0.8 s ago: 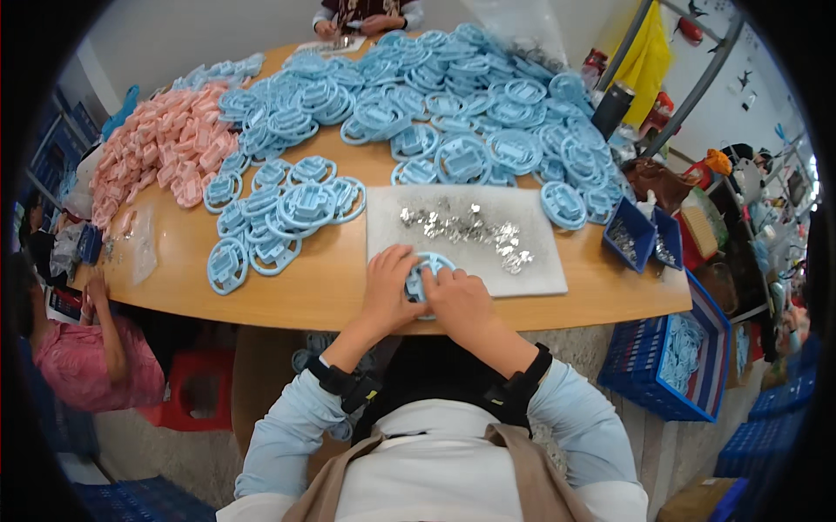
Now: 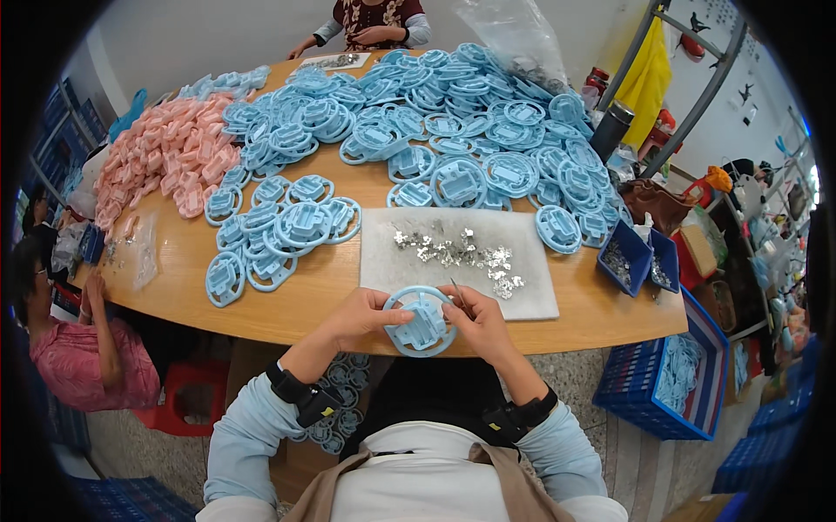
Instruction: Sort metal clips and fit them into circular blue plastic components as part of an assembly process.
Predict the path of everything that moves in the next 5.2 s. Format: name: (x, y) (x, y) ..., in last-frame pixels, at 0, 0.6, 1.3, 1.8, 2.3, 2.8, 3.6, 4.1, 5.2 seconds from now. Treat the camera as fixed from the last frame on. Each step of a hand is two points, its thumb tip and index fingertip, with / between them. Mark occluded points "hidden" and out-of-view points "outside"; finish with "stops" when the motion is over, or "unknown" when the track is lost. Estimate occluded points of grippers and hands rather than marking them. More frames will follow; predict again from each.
round light blue plastic component: (421, 321) (420, 314) (421, 313) (421, 316) (418, 311) (415, 313) (373, 339) (324, 398) hidden
round light blue plastic component: (225, 278) (225, 278) (225, 278) (225, 278) (225, 278) (225, 278) (225, 278) (225, 278) (224, 316)
thin metal rod tool: (457, 290) (441, 219) (474, 269) (449, 289) (428, 292) hidden hidden (341, 379) (492, 271)
small metal clip: hidden hidden (469, 267) (440, 286) hidden hidden hidden hidden hidden
left hand: (410, 314)/(412, 315) (418, 304)/(416, 301) (431, 328)/(426, 288) (434, 301)/(435, 293) (424, 336)/(410, 286) (420, 334)/(414, 287) (362, 328)/(374, 326) (315, 385)/(320, 384) (210, 287)/(215, 297)
right hand: (443, 307)/(437, 292) (448, 231)/(449, 233) (470, 275)/(471, 274) (448, 297)/(448, 285) (429, 300)/(428, 292) (428, 312)/(427, 299) (381, 331)/(381, 301) (338, 386)/(325, 350) (489, 275)/(489, 270)

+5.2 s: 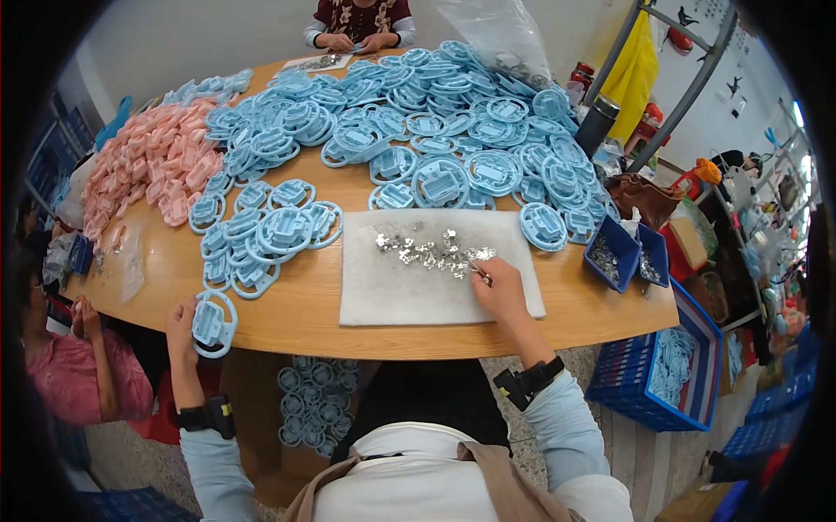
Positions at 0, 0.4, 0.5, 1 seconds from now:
round light blue plastic component: (213, 324) (407, 305) (413, 300) (418, 305)
thin metal rod tool: (478, 271) (473, 272) (470, 272) (434, 289)
left hand: (199, 295)/(204, 304) (374, 287)/(378, 285) (393, 290)/(390, 281) (422, 329)/(410, 275)
right hand: (475, 276)/(476, 271) (471, 276)/(471, 272) (468, 278)/(468, 273) (431, 292)/(430, 283)

